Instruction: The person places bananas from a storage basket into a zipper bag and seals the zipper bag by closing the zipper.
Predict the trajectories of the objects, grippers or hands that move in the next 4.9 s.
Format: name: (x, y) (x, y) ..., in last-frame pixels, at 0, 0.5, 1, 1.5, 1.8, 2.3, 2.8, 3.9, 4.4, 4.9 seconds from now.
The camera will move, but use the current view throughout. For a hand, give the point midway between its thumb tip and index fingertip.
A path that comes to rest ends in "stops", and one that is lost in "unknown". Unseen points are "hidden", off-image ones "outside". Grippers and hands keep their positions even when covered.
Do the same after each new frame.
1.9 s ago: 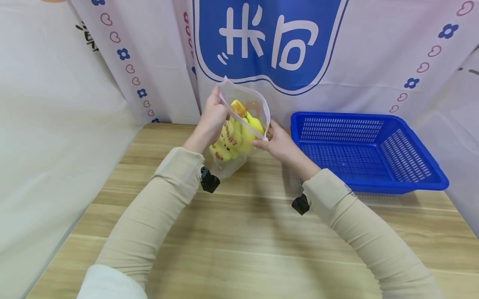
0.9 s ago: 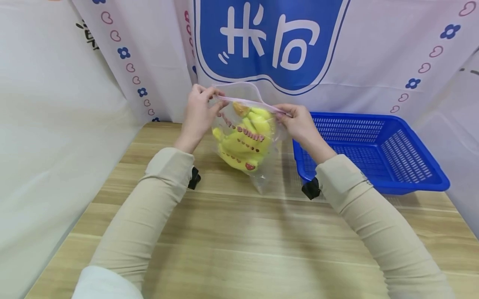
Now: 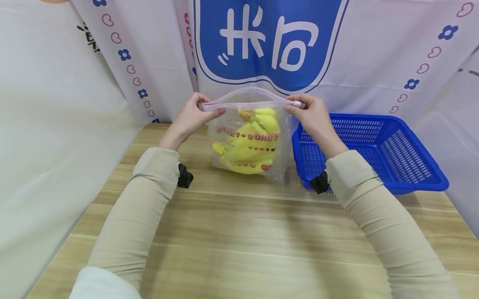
clear zipper bag with pink print: (249, 137) (249, 139) (245, 139) (241, 141) (239, 143) (240, 144) (240, 144) (243, 144) stops
bunch of yellow bananas: (250, 144) (249, 147) (246, 148) (242, 150) (242, 150) (243, 150) (243, 150) (244, 151) stops
left hand: (211, 108) (213, 107) (208, 98) (243, 94) (259, 105) (261, 106) (257, 107) (252, 112) (248, 114) (254, 114)
right hand: (278, 105) (282, 103) (274, 103) (266, 102) (261, 104) (262, 103) (264, 103) (262, 108) (265, 107) (257, 109)

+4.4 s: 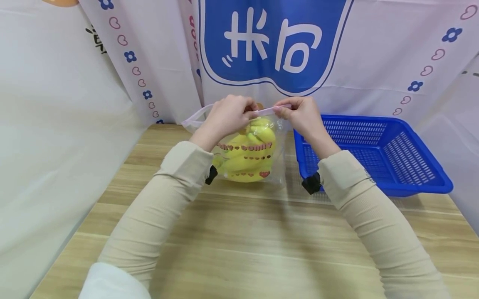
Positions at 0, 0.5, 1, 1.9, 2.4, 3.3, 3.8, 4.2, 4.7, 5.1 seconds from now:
bunch of yellow bananas: (248, 151) (250, 152) (251, 153) (253, 153) (252, 153) (257, 153) stops
right hand: (268, 108) (260, 111) (263, 110) (262, 112) (261, 111) (263, 113) (261, 112) (257, 113) (251, 120) (256, 122)

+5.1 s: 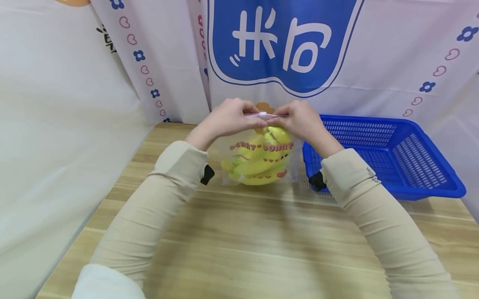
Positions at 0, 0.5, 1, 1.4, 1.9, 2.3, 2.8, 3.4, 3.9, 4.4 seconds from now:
clear zipper bag with pink print: (260, 147) (258, 148) (259, 148) (258, 148) (264, 145) (266, 144) (266, 143) (270, 141) (269, 143) (263, 144)
bunch of yellow bananas: (263, 154) (261, 154) (262, 155) (263, 155) (270, 151) (273, 151) (273, 150) (274, 150) (273, 154) (267, 154)
left hand: (257, 122) (253, 117) (260, 117) (251, 118) (230, 122) (222, 120) (222, 113) (222, 128) (229, 141) (231, 144)
right hand: (263, 122) (261, 116) (262, 115) (265, 115) (279, 112) (284, 112) (286, 112) (292, 110) (292, 114) (290, 109)

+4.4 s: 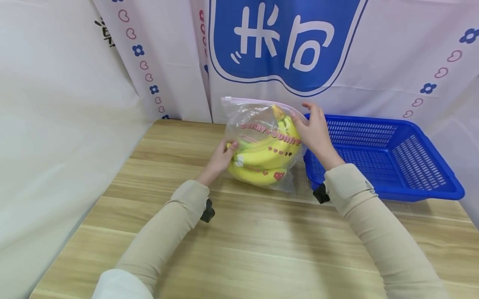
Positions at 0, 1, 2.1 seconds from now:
clear zipper bag with pink print: (263, 143) (239, 138) hidden
bunch of yellow bananas: (267, 153) (240, 149) hidden
left hand: (231, 142) (205, 137) unknown
right hand: (291, 108) (259, 140) unknown

